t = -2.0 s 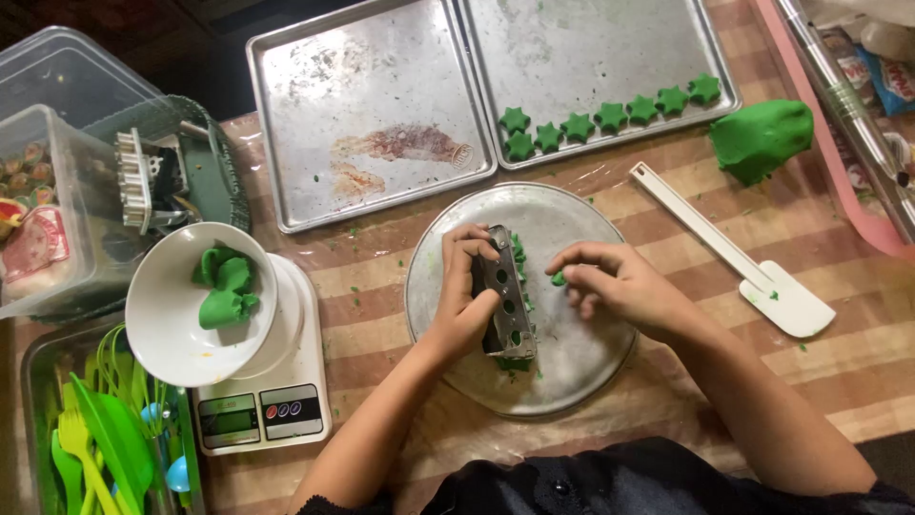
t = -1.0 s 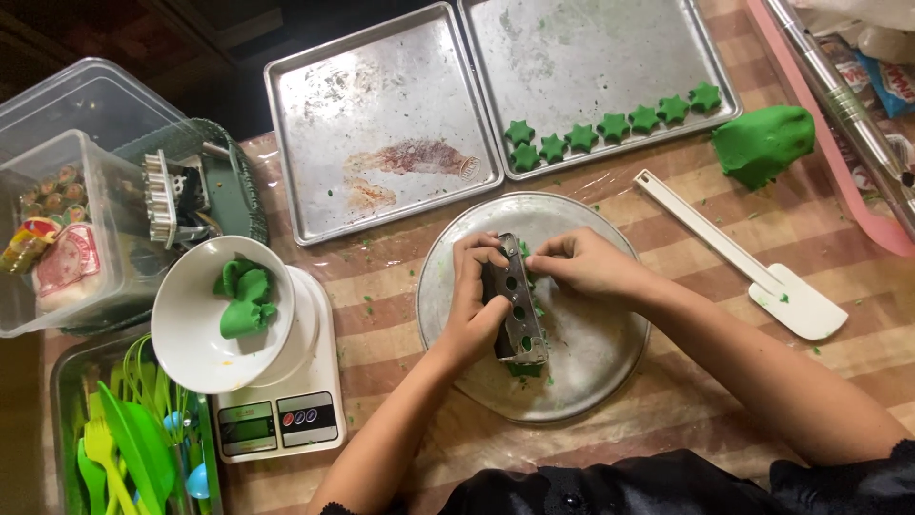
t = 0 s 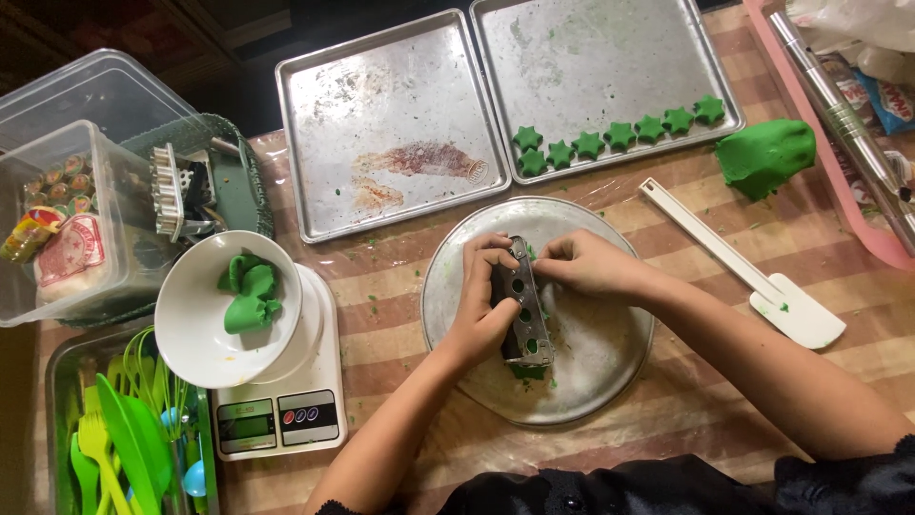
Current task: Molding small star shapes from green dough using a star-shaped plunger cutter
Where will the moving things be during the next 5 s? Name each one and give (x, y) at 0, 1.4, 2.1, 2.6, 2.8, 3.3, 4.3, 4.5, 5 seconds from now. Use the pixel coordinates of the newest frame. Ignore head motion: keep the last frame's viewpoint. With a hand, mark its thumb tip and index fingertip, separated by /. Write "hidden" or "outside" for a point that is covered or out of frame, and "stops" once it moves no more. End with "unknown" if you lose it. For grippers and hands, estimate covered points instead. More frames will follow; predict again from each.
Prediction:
metal multi-star cutter with black handle: (519, 303) (534, 300) (530, 314) (528, 310) (526, 304) (530, 312) (538, 306) stops
strip of green dough: (528, 335) (528, 335) (528, 335) (528, 335) (528, 335) (505, 327) stops
small green dough scrap: hidden (595, 197) (269, 305) (277, 324) stops
left hand: (506, 305)/(513, 271) (555, 312)/(535, 234) (545, 322)/(532, 235) (492, 292)/(497, 271) (486, 284)/(492, 247) (508, 289)/(488, 255) (506, 298)/(483, 299) (501, 296)/(475, 304) (498, 297)/(466, 307)
right hand: (537, 272)/(536, 281) (595, 212)/(569, 189) (247, 341)/(236, 317) (465, 290)/(436, 280) (554, 230)/(532, 231) (508, 274)/(473, 280) (535, 277)/(497, 282) stops

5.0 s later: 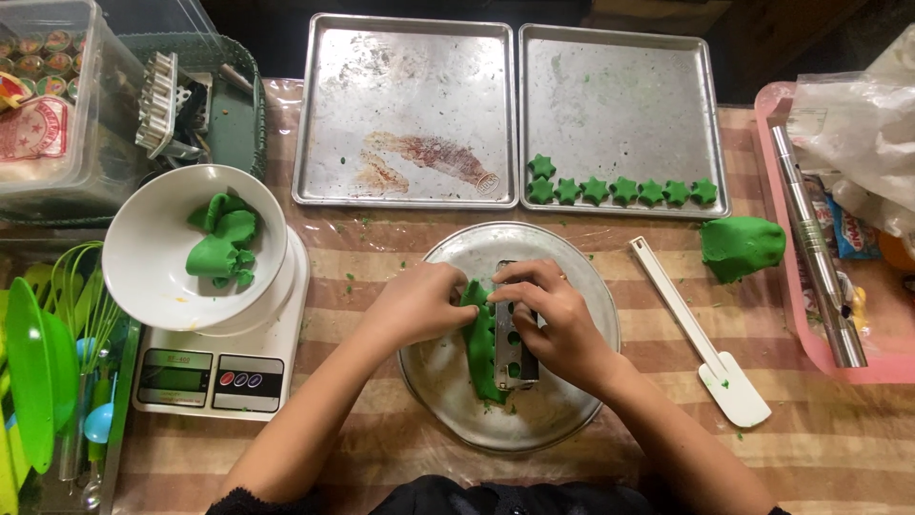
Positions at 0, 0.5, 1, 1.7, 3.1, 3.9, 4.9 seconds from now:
strip of green dough: (480, 342) (479, 341) (474, 339) (476, 336) (306, 258) (245, 230) (221, 259)
left hand: (483, 311)/(447, 312) (483, 330)/(459, 322) (475, 327)/(446, 320) (487, 339)/(466, 317) (323, 301)/(291, 236) (273, 235)/(242, 174) (234, 271)/(209, 219)
right hand: (523, 302)/(490, 298) (525, 300)/(490, 300) (527, 302)/(492, 300) (526, 298)/(490, 298) (526, 305)/(495, 300) (522, 309)/(494, 303) (515, 323)/(508, 301)

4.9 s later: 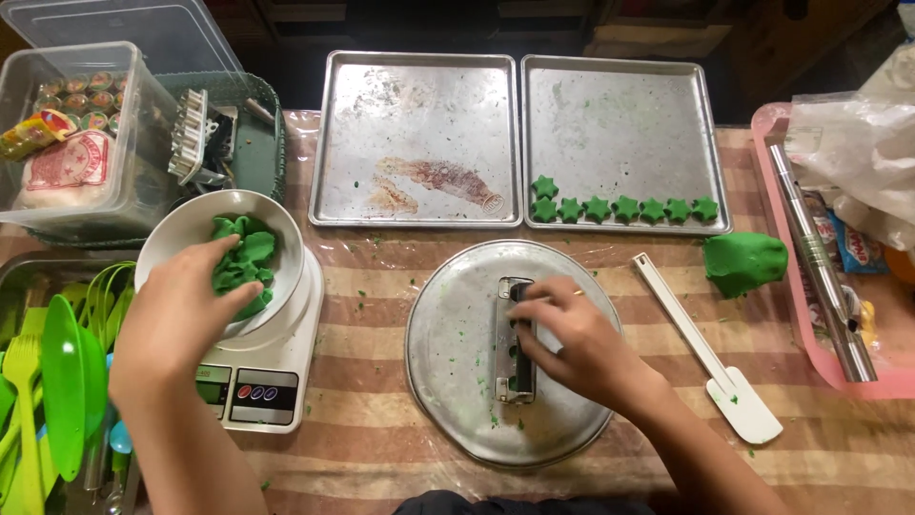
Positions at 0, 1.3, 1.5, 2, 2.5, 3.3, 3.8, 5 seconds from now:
metal multi-star cutter with black handle: (515, 340) (520, 320) (515, 322) (509, 321) (514, 309) (501, 319) (502, 318) (489, 324)
left hand: (254, 288)/(232, 240) (468, 367)/(488, 319) (461, 363)/(486, 333) (479, 366)/(486, 322) (500, 387)/(499, 335) (487, 383)/(488, 381) (499, 395)/(491, 372) (516, 411)/(499, 389)
right hand: (518, 335)/(511, 314) (543, 357)/(525, 298) (539, 351)/(521, 298) (534, 353)/(518, 297) (524, 339)/(517, 297) (511, 361)/(497, 319) (515, 356)/(504, 309) (514, 366)/(499, 323)

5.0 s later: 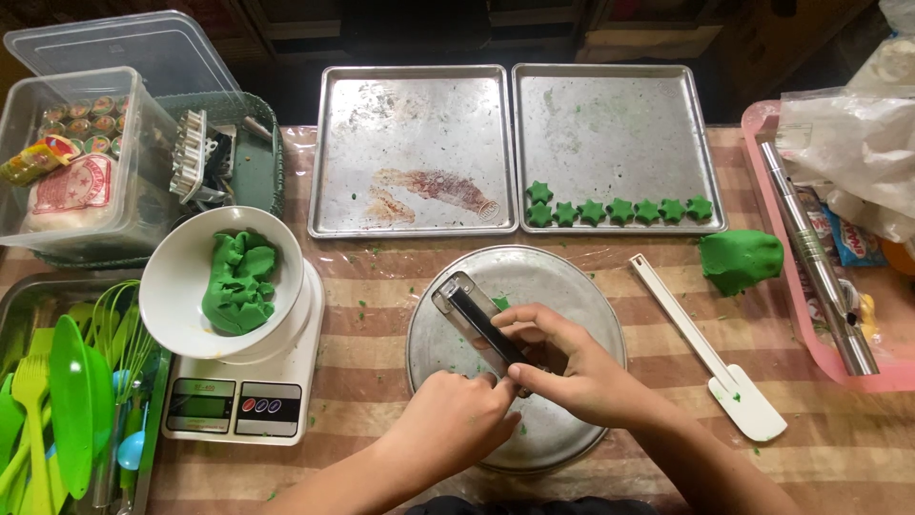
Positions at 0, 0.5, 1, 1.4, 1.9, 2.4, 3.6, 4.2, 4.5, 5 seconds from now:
metal multi-star cutter with black handle: (483, 329) (479, 335) (500, 311) (627, 297) (655, 329) stops
green dough star: (499, 305) (499, 305) (499, 305) (499, 305) (498, 310) (488, 297) (499, 268) stops
left hand: (515, 415)/(498, 393) (494, 407)/(493, 410) (512, 388)/(510, 371) (492, 337)/(486, 304) (496, 321)/(490, 300) (484, 308)/(485, 282) (490, 274)/(481, 245) (496, 284)/(491, 255) (489, 275)/(484, 250) (489, 275)/(488, 249)
right hand: (510, 370)/(494, 328) (505, 378)/(487, 341) (521, 364)/(514, 317) (640, 314)/(644, 286) (670, 335)/(693, 325) (634, 316)/(666, 286) (515, 277)/(514, 266) (513, 276)/(514, 278) (523, 268)/(516, 277) (511, 281)/(514, 275)

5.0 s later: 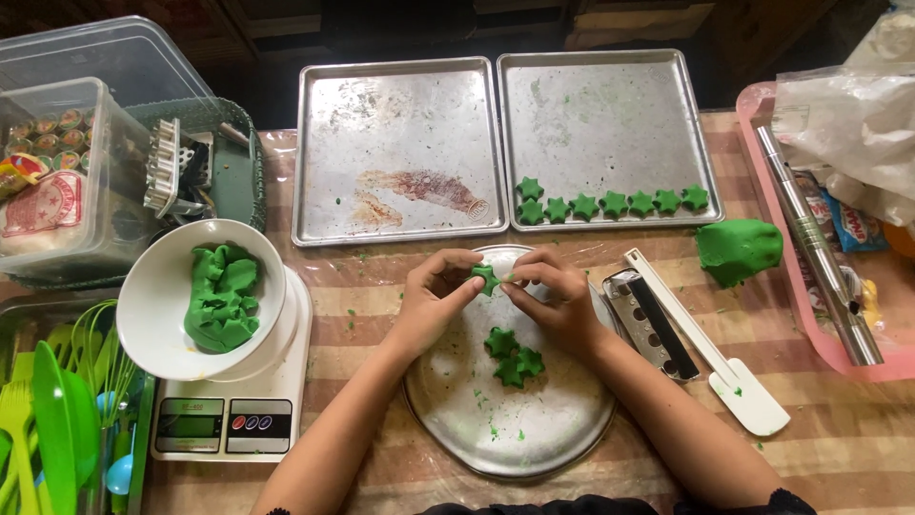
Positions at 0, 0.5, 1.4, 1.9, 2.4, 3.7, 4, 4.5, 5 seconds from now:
right hand: (503, 286)/(506, 280) (503, 285)/(509, 282) (498, 287)/(500, 287) (511, 279)/(515, 288) (498, 290)/(501, 283) (497, 289)/(499, 279) (508, 279)/(504, 278) (503, 286)/(497, 287) (515, 272)/(507, 283)

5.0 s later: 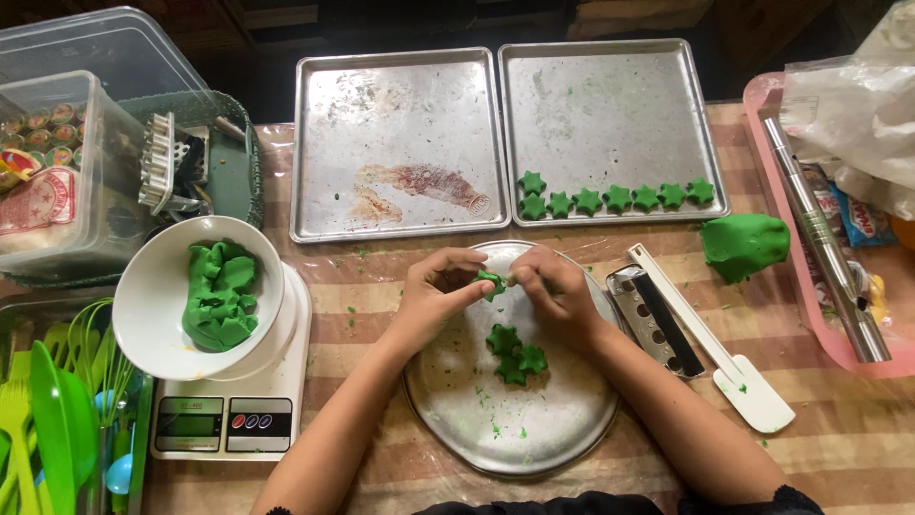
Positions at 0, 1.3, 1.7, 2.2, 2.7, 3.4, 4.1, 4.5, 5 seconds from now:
left hand: (491, 286)/(483, 254) (487, 281)/(477, 250) (484, 278)/(473, 250) (485, 279)/(473, 251) (486, 280)/(474, 249) (487, 281)/(475, 250) (488, 283)/(475, 252) (494, 293)/(480, 256) (499, 288)/(495, 270)
right hand: (518, 269)/(509, 279) (507, 276)/(506, 273) (497, 289)/(504, 277) stops

